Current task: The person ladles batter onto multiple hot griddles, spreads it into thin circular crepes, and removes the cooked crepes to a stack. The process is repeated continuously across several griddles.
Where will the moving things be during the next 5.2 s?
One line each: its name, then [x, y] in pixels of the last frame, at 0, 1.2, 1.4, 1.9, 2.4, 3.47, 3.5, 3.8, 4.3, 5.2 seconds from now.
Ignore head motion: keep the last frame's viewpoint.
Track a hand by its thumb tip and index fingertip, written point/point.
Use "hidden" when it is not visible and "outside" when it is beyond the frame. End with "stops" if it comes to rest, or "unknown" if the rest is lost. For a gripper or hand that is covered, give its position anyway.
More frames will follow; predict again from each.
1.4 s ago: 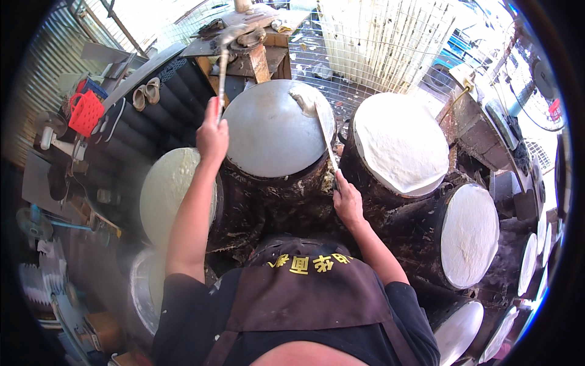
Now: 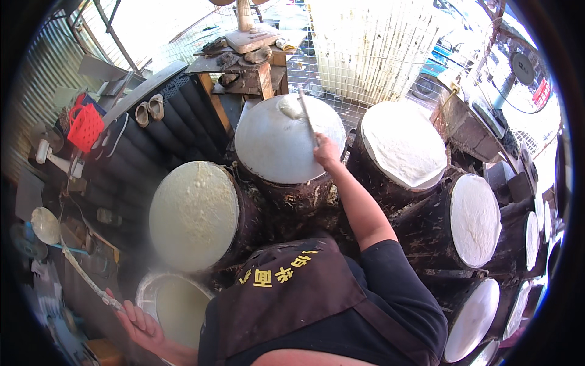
long-handled metal ladle: [75, 264] [111, 261] [111, 260] [104, 256] [109, 267] [121, 292] [120, 291] [121, 304] [122, 304] [115, 282]
long flat wooden spreader: [308, 119] [313, 110] [285, 131] [293, 114] [281, 119] [284, 125] [284, 125] [288, 143] [285, 140] [344, 129]
left hand: [119, 310]/[109, 289] [160, 315]/[149, 289] [162, 316]/[151, 292] [162, 316]/[151, 293] [166, 325]/[156, 304] [180, 344]/[167, 319] [180, 345]/[167, 319] [186, 354]/[172, 331] [188, 356]/[174, 334] [171, 342]/[161, 316]
right hand: [317, 148]/[315, 134] [329, 131]/[319, 120] [318, 142]/[305, 131] [324, 130]/[311, 120] [324, 127]/[310, 124] [329, 124]/[317, 123] [325, 124]/[313, 123] [335, 127]/[323, 126] [334, 123]/[326, 126] [365, 173]/[356, 155]

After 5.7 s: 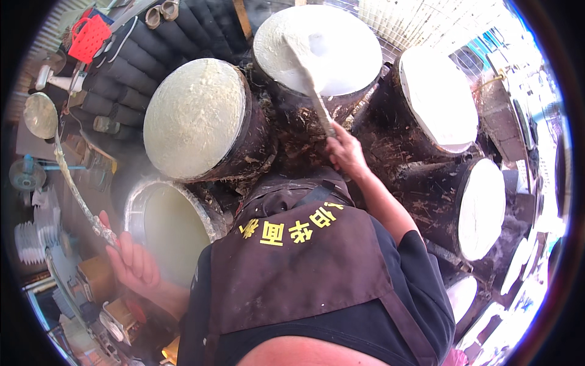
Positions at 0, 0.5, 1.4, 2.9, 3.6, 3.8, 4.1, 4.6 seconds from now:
long-handled metal ladle: [64, 167] [87, 133] [142, 72] [289, 50] [284, 62] [295, 60] [295, 80] [286, 64]
long flat wooden spreader: [311, 87] [311, 88] [345, 63] [352, 46] [363, 42] [320, 44] [335, 55] [347, 81]
left hand: [106, 246]/[105, 213] [115, 221]/[119, 187] [163, 208]/[169, 168] [271, 178]/[278, 142] [267, 189]/[277, 153] [276, 192]/[285, 158] [271, 167]/[286, 148] [286, 96]/[282, 88]
right hand: [330, 140]/[330, 121] [345, 131]/[346, 114] [374, 98]/[370, 85] [359, 89]/[357, 73] [364, 83]/[361, 69] [344, 81]/[336, 70] [362, 82]/[351, 70] [362, 134]/[363, 113]

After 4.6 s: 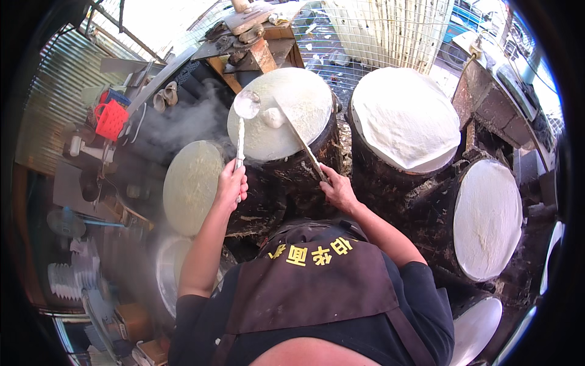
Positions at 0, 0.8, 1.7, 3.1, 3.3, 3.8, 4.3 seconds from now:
long-handled metal ladle: [240, 142] [216, 175] [281, 187] [289, 193] [296, 224] [322, 341] [346, 355]
long flat wooden spreader: [301, 139] [295, 153] [203, 222] [239, 245] [239, 257] [239, 339] [262, 364]
thin round cooked crepe: [405, 118] [405, 118] [405, 118] [403, 221] [380, 299] outside outside
left hand: [243, 168]/[244, 161] [199, 216]/[213, 205] [240, 210]/[258, 212] [226, 225]/[234, 258] [231, 240]/[257, 244] [235, 328]/[250, 346] [260, 362]/[285, 364]
right hand: [325, 182]/[324, 163] [321, 206]/[315, 187] [262, 241]/[255, 227] [391, 261]/[394, 263] [383, 319]/[382, 318] outside outside

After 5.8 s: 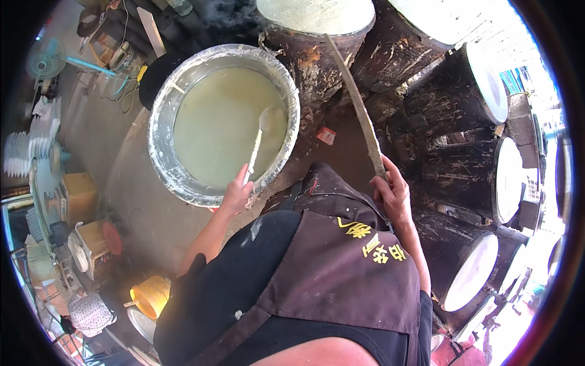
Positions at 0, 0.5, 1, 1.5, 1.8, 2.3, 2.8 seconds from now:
long-handled metal ladle: [256, 148] [255, 145] [271, 172] [206, 135] [256, 126] [422, 120] [495, 195]
long flat wooden spreader: [358, 105] [330, 125] [314, 167] [313, 165] [318, 99] [441, 151] [476, 210]
left hand: [250, 183]/[244, 165] [248, 172]/[246, 152] [255, 208]/[268, 196] [213, 210]/[207, 177] [232, 179]/[242, 161] [386, 133]/[397, 122] [487, 185]/[485, 187]
right hand: [377, 181]/[380, 159] [367, 192]/[366, 171] [360, 203]/[353, 185] [357, 196]/[346, 176] [355, 170]/[350, 146] [416, 212]/[424, 198] [447, 245]/[458, 241]

